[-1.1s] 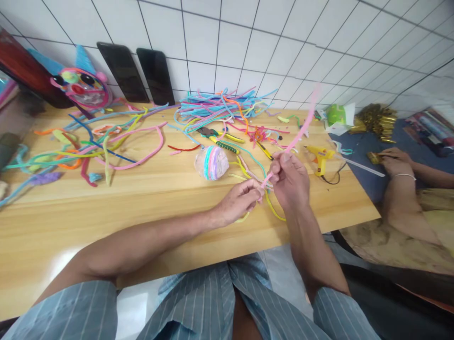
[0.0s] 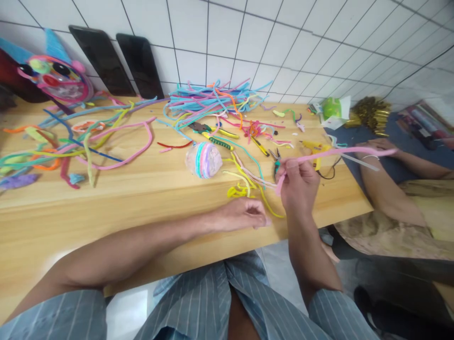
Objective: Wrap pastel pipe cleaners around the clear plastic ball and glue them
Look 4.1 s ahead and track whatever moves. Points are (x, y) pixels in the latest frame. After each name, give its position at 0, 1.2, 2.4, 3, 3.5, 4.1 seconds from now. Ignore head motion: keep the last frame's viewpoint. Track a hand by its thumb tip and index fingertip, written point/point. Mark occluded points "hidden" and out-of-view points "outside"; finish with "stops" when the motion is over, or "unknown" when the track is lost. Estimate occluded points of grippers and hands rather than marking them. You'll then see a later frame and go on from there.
pink pipe cleaner: (330, 153) (290, 155) (286, 178) (265, 178) (267, 157) (281, 166)
left hand: (270, 222)/(260, 223) (267, 212)/(250, 216) (260, 230)/(252, 237) (243, 219)/(240, 228) (260, 195)/(258, 196) (258, 210)/(253, 218)
right hand: (287, 157)/(277, 164) (288, 149)/(277, 158) (306, 103)/(315, 111) (281, 113)/(289, 120) (290, 100)/(294, 112) (305, 74)/(313, 82)

